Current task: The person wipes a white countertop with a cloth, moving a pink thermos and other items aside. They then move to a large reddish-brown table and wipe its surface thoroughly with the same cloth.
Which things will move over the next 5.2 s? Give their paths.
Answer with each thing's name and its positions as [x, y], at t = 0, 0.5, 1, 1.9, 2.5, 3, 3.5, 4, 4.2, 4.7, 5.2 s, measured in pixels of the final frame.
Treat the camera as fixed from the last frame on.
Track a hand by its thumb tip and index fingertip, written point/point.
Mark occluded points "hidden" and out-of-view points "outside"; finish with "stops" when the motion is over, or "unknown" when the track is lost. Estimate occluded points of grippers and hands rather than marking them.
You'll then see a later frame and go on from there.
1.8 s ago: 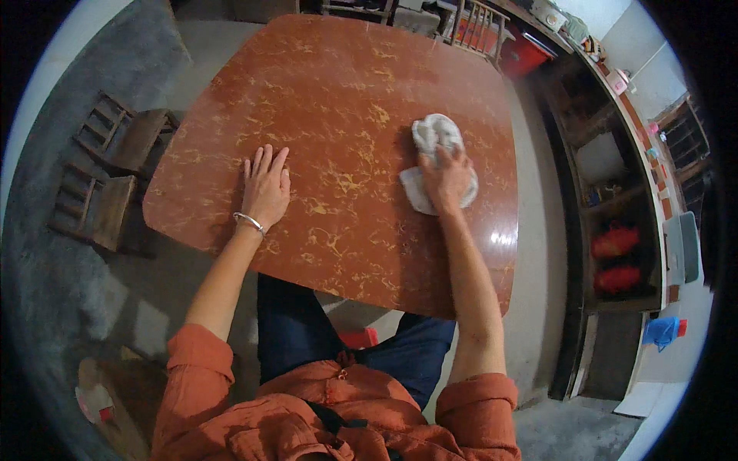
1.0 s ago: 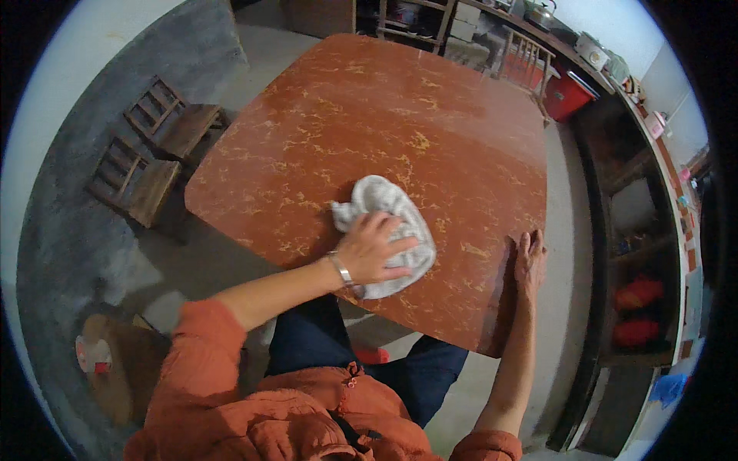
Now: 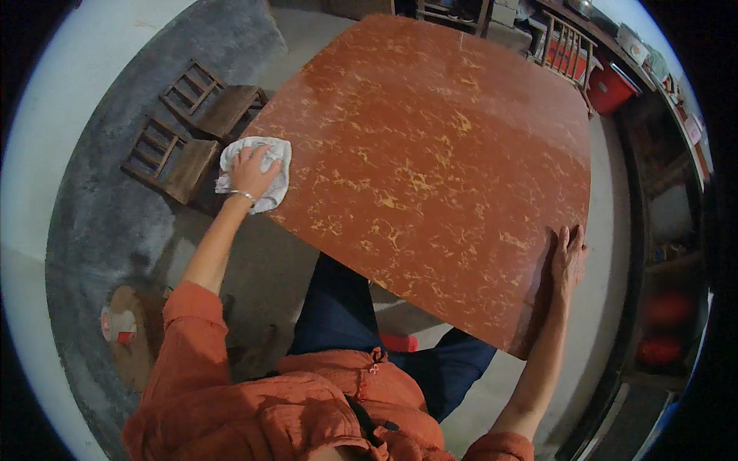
white cleaning cloth: [255, 173] [269, 181] [331, 186] [380, 198] [383, 88] [472, 188] [289, 106] [455, 99] [490, 161] [255, 148] [341, 214]
left hand: [281, 166]/[274, 150] [290, 179]/[287, 157] [347, 210]/[358, 184] [382, 238]/[407, 219] [410, 87]/[399, 72] [487, 214]/[502, 189] [305, 96]/[291, 86] [483, 112]/[478, 94] [509, 187]/[517, 165] [273, 142]/[265, 128] [359, 245]/[367, 217]

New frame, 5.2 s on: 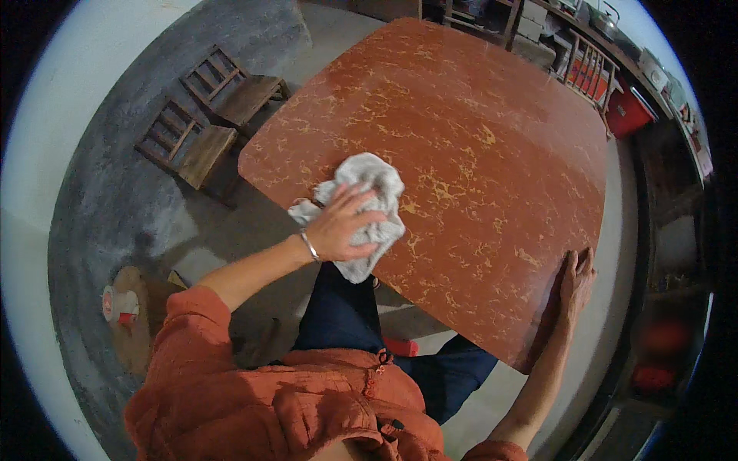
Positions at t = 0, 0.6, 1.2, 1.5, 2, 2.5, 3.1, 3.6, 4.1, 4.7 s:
white cleaning cloth: [356, 214] [283, 175] [376, 243] [325, 149] [357, 202] [449, 230] [465, 203] [279, 144] [279, 164] [495, 197]
left hand: [371, 247]/[382, 220] [303, 175]/[298, 156] [379, 285]/[397, 259] [354, 150]/[345, 126] [372, 227]/[377, 202] [465, 263]/[475, 239] [488, 224]/[494, 199] [301, 132]/[288, 119] [299, 157]/[289, 139] [516, 224]/[525, 203]

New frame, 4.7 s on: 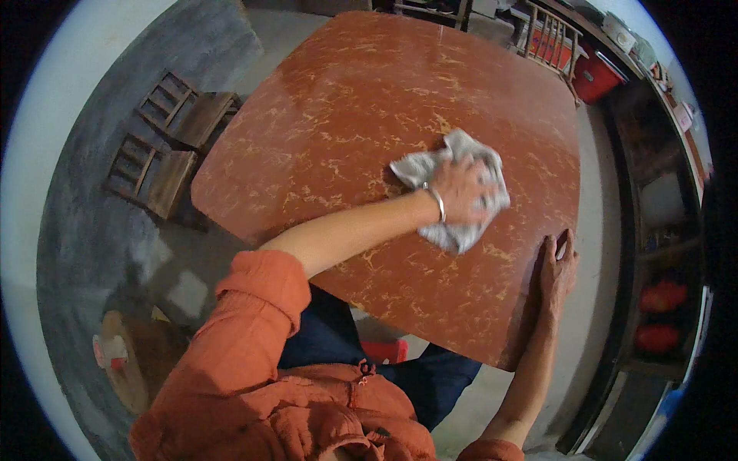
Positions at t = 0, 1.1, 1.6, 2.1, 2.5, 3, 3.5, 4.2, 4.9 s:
white cleaning cloth: [458, 189] [221, 171] [234, 195] [295, 195] [240, 141] [275, 214] [320, 116] [229, 158] [303, 163]
left hand: [484, 215]/[492, 191] [237, 156]/[225, 146] [252, 193]/[247, 171] [318, 206]/[325, 179] [257, 126]/[247, 116] [297, 224]/[302, 196] [345, 112]/[339, 95] [253, 148]/[245, 133] [331, 163]/[333, 138]

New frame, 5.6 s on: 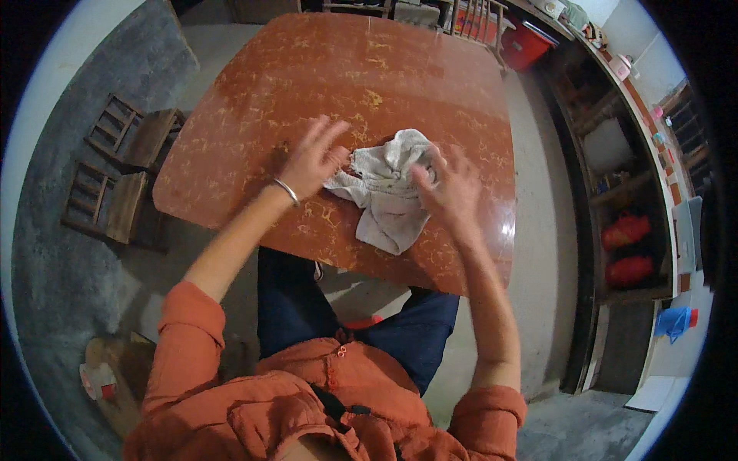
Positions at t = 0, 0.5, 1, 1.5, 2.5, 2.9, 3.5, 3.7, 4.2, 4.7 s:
white cleaning cloth: [390, 188] [438, 229] [434, 235] [429, 205] [484, 199] [402, 216] [415, 188] [451, 210] [378, 148] [479, 237]
left hand: [345, 154]/[343, 126] [304, 143]/[291, 121] [299, 146]/[291, 125] [295, 146]/[288, 124] unknown
right hand: [416, 172]/[436, 148] [435, 245]/[445, 223] [435, 252]/[444, 233] [422, 221]/[430, 203] [477, 204]/[487, 187] [407, 231]/[407, 209] [416, 207]/[420, 188] [451, 223]/[462, 202] [373, 170]/[379, 146] [475, 253]/[482, 233]

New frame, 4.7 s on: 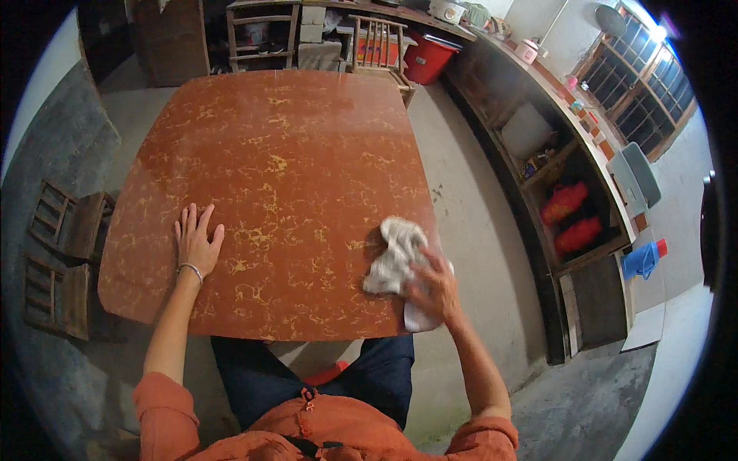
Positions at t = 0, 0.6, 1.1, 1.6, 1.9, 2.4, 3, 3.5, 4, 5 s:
white cleaning cloth: [407, 271] [390, 274] [284, 294] [344, 201] [300, 304] [314, 187] [411, 246] [404, 247] [305, 304] [368, 280]
right hand: [407, 287]/[409, 266] [393, 290]/[390, 268] [296, 314]/[286, 293] [329, 217]/[335, 196] [318, 324]/[308, 305] [305, 202]/[311, 182] [411, 267]/[416, 245] [405, 262]/[409, 243] [326, 318]/[313, 300] [382, 299]/[380, 278]

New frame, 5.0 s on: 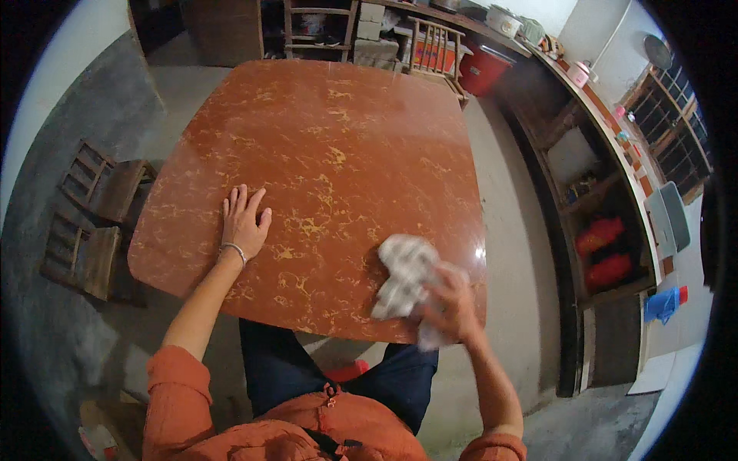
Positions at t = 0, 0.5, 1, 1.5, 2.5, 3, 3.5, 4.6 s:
white cleaning cloth: [413, 286] [423, 291] [397, 179] [418, 251] [463, 244] [446, 244] [355, 304] [435, 237]
right hand: [423, 306]/[425, 285] [423, 310]/[427, 291] [385, 192]/[393, 177] [422, 268]/[424, 248] [457, 256]/[465, 242] [442, 255]/[449, 240] [372, 325]/[367, 306] [433, 252]/[439, 235]

